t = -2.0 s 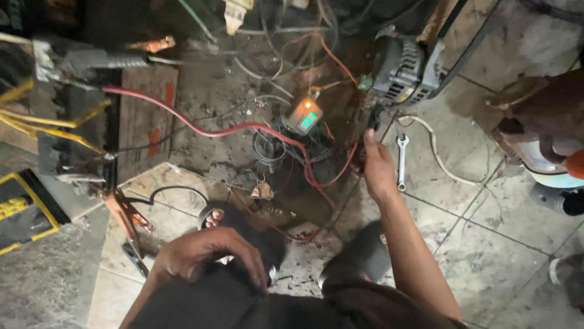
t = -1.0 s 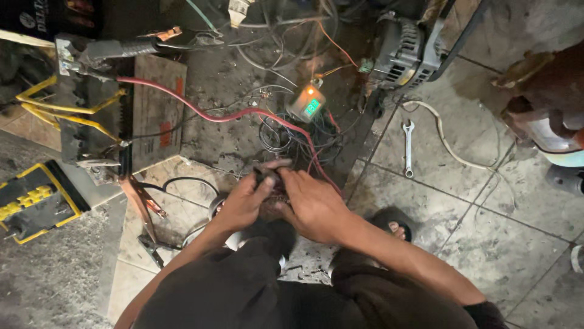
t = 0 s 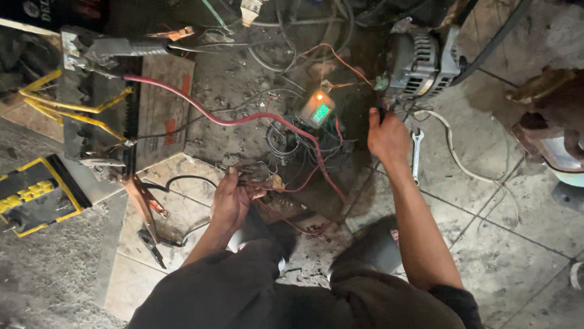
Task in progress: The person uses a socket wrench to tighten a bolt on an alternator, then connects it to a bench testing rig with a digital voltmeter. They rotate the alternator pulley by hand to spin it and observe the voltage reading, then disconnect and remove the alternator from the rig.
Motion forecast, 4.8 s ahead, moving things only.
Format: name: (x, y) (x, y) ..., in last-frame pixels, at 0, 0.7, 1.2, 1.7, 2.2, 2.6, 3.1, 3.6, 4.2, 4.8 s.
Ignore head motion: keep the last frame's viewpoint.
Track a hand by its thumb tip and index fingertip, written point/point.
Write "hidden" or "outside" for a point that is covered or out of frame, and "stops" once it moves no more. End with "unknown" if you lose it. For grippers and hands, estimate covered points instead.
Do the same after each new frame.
silver alternator: (420, 62) (420, 62) (420, 62) (427, 68) (414, 68) (408, 67) (414, 70) (413, 65) (403, 68) (481, 98)
clamp on thin red lead: (243, 183) (241, 175) (246, 156) (279, 188) hidden hidden hidden hidden hidden hidden
black test clamp: (383, 110) (377, 113) (380, 138) (380, 138) (380, 138) (380, 138) (380, 138) (380, 138) (380, 138) hidden
green connector with orange wire: (381, 82) (381, 82) (381, 82) (381, 82) (382, 86) (379, 86) hidden hidden (325, 60) hidden
left hand: (230, 167)/(252, 164) (228, 164)/(245, 166) (241, 145)/(246, 147) (361, 128)/(353, 95) (384, 98)/(371, 82) (379, 93)/(369, 86) (352, 84)/(345, 51) (400, 85)/(397, 28) (396, 45)/(377, 56) (462, 64)/(450, 53)
right hand: (373, 108)/(382, 122) (365, 120)/(377, 132) (399, 140)/(425, 148) (417, 113)/(427, 53) (404, 112)/(406, 28) (408, 104)/(402, 31) (417, 104)/(423, 35) (463, 72)/(472, 57) (458, 53)/(441, 60) (575, 112)/(578, 104)

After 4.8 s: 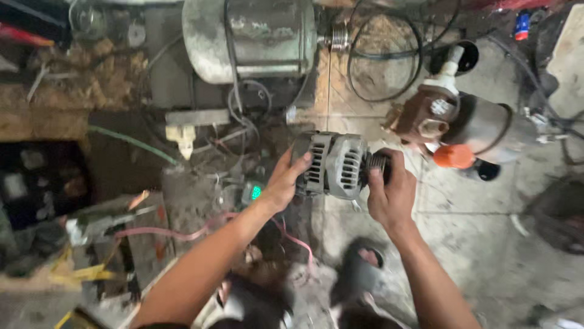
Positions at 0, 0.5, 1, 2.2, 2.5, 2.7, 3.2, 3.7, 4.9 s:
silver alternator: (336, 165) hidden hidden hidden hidden hidden hidden hidden outside
right hand: (373, 165)/(379, 155) outside unknown

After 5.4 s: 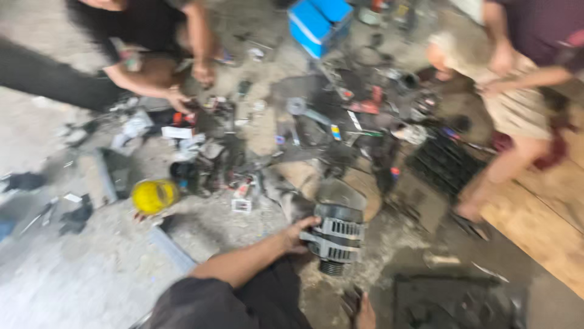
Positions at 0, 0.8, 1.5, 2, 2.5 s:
silver alternator: (336, 238) (294, 191) (326, 202) (295, 162) (299, 142)
gray plastic stool: (339, 199) (339, 199) (329, 196) (305, 177) hidden
left hand: (316, 215)/(328, 224) (282, 200)/(291, 192) (314, 209)/(321, 205) (291, 166)/(293, 161) (304, 149)/(289, 140)
right hand: (368, 282)/(355, 276) (333, 178)/(346, 172) (349, 206)/(348, 196) (333, 162)/(336, 159) (313, 148)/(309, 138)

